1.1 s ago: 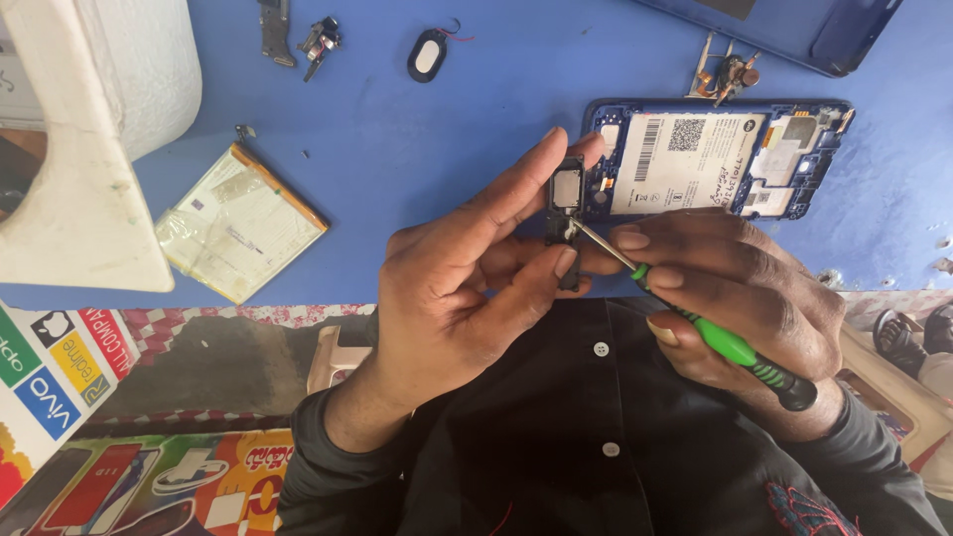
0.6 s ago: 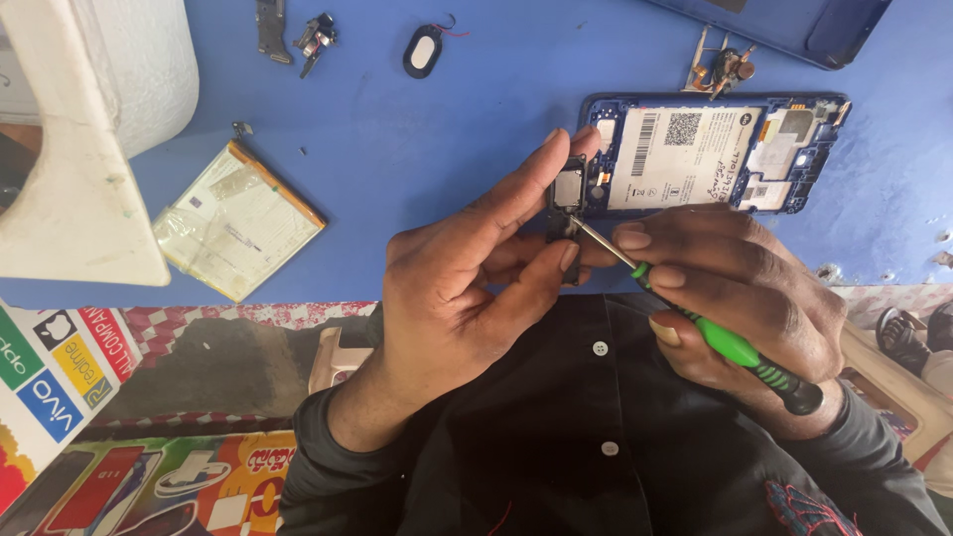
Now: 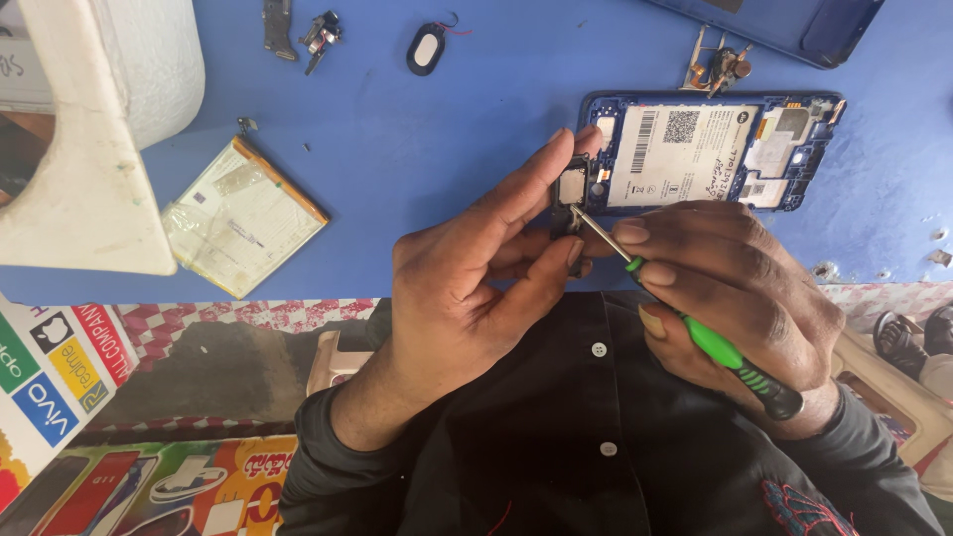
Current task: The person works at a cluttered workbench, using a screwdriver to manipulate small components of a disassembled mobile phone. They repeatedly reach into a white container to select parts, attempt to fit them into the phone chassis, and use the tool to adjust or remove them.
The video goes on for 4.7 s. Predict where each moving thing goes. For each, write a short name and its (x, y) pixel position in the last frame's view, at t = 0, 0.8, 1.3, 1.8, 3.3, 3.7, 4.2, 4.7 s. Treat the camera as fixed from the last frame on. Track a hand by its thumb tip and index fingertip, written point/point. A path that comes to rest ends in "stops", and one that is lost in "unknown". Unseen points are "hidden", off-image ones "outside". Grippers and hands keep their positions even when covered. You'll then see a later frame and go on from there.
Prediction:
green and black screwdriver: (688, 316) (654, 317) (645, 314) (657, 313) (605, 294) (585, 356) (597, 397) (568, 376)
small black phone speaker module: (569, 210) (571, 201) (568, 199) (569, 198) (559, 189) (518, 193) (561, 263) (569, 284)
left hand: (574, 241)/(554, 136) (576, 234)/(558, 132) (575, 230)/(552, 143) (576, 227)/(557, 136) (564, 219)/(540, 139) (529, 232)/(573, 202) (588, 336)/(615, 314) (605, 375)/(638, 339)
right hand: (638, 283)/(666, 268) (600, 298)/(622, 275) (597, 293)/(613, 271) (603, 282)/(623, 262) (578, 284)/(573, 272) (554, 349)/(546, 369) (593, 370)/(536, 432) (574, 380)/(532, 426)

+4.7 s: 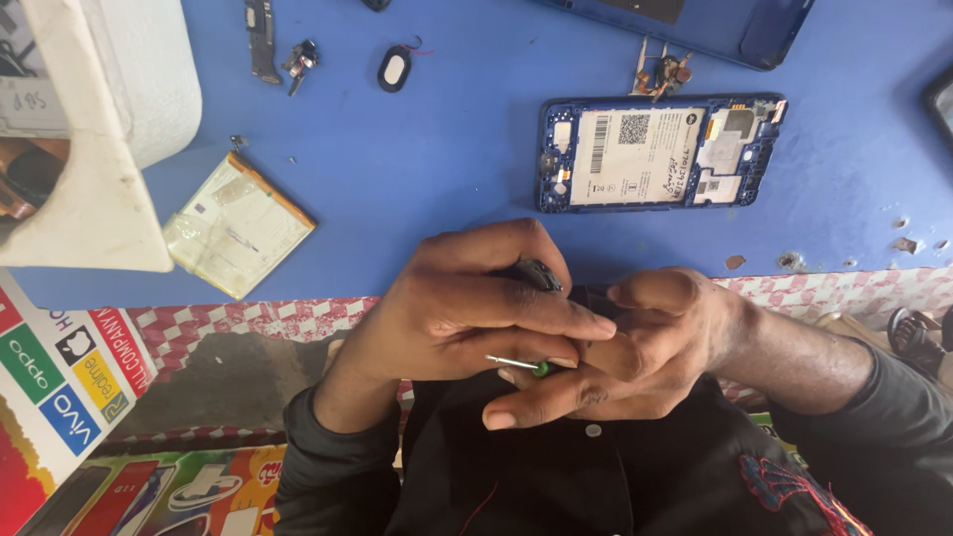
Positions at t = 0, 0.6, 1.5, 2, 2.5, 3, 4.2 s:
green and black screwdriver: (551, 369) (675, 356) (827, 163) (898, 133) (675, 288) (659, 239) (671, 256)
small black phone speaker module: (535, 277) (428, 203) (428, 153) (510, 153) (540, 147) (539, 140) (546, 189)
opened blue phone chassis with white battery: (658, 153) (658, 153) (688, 120) (737, 87) (772, 65) stops
left hand: (572, 361)/(595, 324) (506, 229)/(485, 212) (446, 169)/(446, 90) (530, 182)/(497, 81) (538, 184)/(521, 56) (538, 183)/(517, 65) (527, 193)/(540, 110)
right hand: (557, 373)/(516, 417) (609, 384)/(620, 365) (682, 191)/(743, 146) (748, 157)/(809, 112) (703, 327)/(642, 218) (621, 210)/(622, 184) (651, 244)/(630, 211)

